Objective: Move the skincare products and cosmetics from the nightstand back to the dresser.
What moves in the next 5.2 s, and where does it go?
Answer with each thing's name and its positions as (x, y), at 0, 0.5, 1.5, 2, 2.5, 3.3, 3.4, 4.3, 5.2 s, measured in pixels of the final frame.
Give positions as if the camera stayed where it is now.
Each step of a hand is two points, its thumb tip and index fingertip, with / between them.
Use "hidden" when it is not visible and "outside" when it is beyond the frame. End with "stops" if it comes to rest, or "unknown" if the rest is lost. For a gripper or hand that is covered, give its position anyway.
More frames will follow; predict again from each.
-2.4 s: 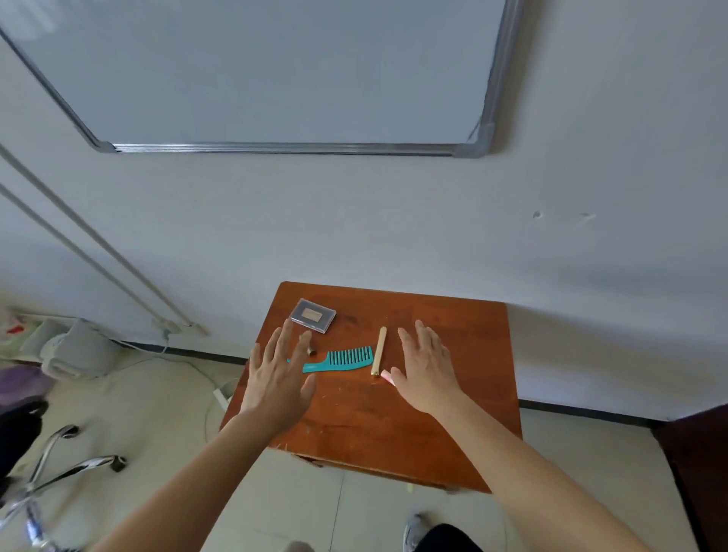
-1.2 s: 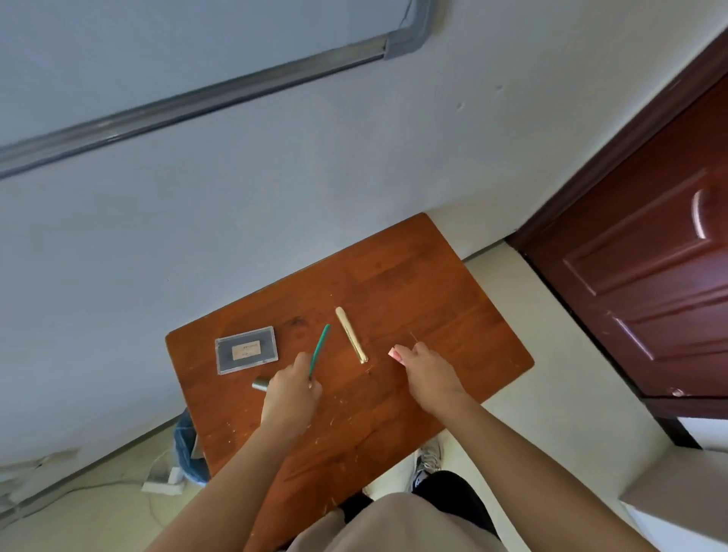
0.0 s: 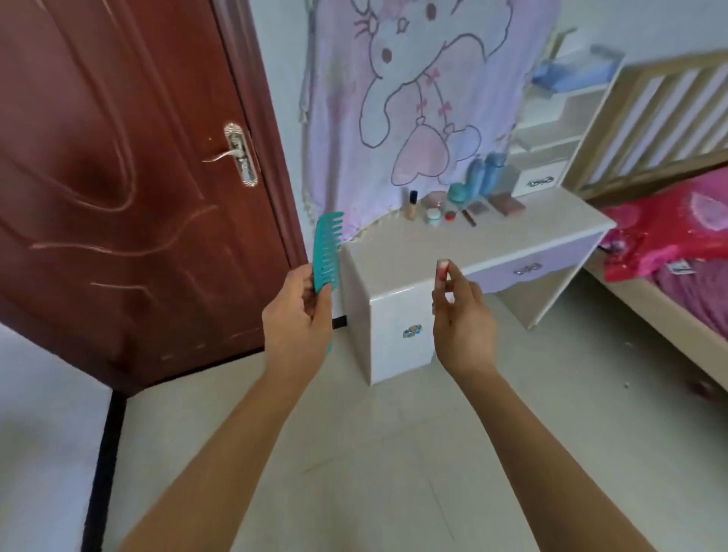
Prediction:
teal comb: (325, 275) (406, 202) (402, 231) stops
slim pink lip gloss tube: (441, 274) (476, 214) (422, 229) (416, 227) hidden hidden hidden hidden hidden
left hand: (324, 289)/(322, 272) (406, 208)/(406, 202) (400, 232)/(394, 230) (395, 228)/(383, 231) (355, 194)/(337, 188) outside outside unknown
right hand: (443, 287)/(444, 265) (477, 216)/(477, 202) (427, 225)/(421, 228) (424, 230)/(419, 225) (383, 192)/(375, 179) (80, 436)/(11, 403) (25, 526)/outside outside outside

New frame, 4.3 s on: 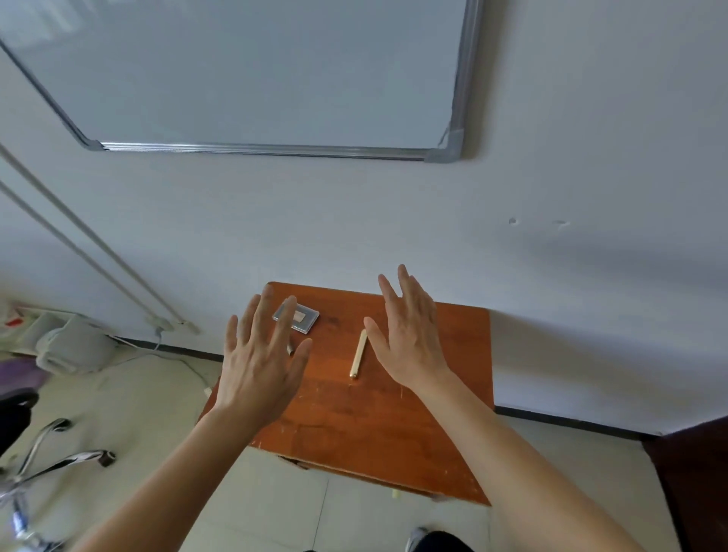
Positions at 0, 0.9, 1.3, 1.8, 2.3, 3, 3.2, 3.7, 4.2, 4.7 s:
dark rectangular makeup case: (298, 316) (301, 316) (315, 306) (459, 303) hidden hidden hidden hidden hidden hidden
slim gold cosmetic tube: (358, 354) (370, 332) (376, 322) (594, 407) hidden hidden hidden hidden hidden hidden
left hand: (305, 341)/(289, 301) (296, 331)/(317, 302) (313, 321)/(327, 292) (456, 328)/(477, 278) unknown
right hand: (369, 316)/(383, 276) (354, 350)/(366, 321) (372, 350)/(380, 320) (567, 437)/(597, 404) unknown

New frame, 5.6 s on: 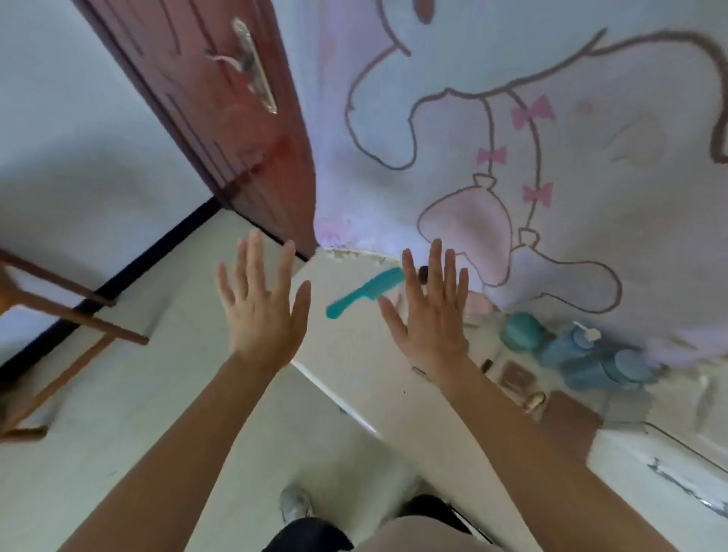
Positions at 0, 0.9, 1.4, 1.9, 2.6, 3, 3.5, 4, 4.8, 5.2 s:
short silver lipstick tube: hidden outside outside outside outside outside outside outside outside (377, 495)
left hand: (302, 282)/(285, 246) outside outside outside outside outside outside outside outside (248, 311)/(296, 263)
right hand: (384, 297)/(411, 252) outside outside outside outside outside outside outside outside (326, 486)/(373, 466)

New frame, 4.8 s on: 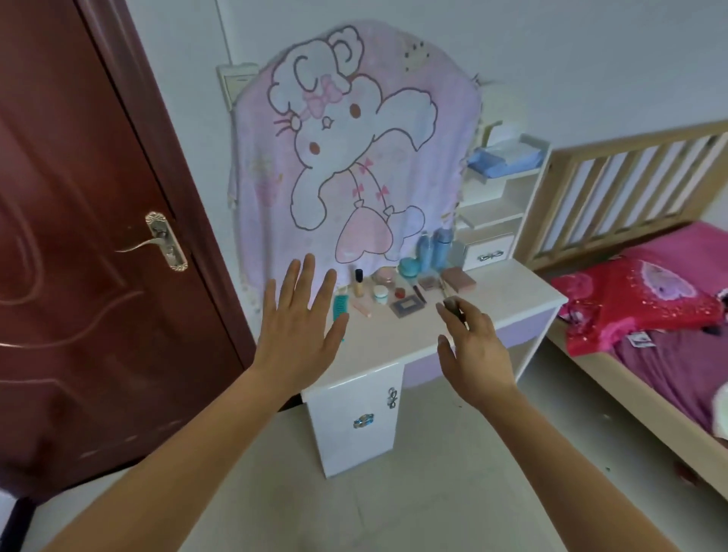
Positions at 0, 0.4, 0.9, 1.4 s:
short silver lipstick tube: (454, 308) (466, 242) (469, 235) (434, 275)
left hand: (342, 314)/(328, 274) (377, 255)/(366, 237) (404, 262)/(398, 248) (405, 300)/(390, 289)
right hand: (447, 343)/(442, 309) (456, 268)/(457, 242) (463, 255)/(459, 236) (438, 276)/(430, 276)

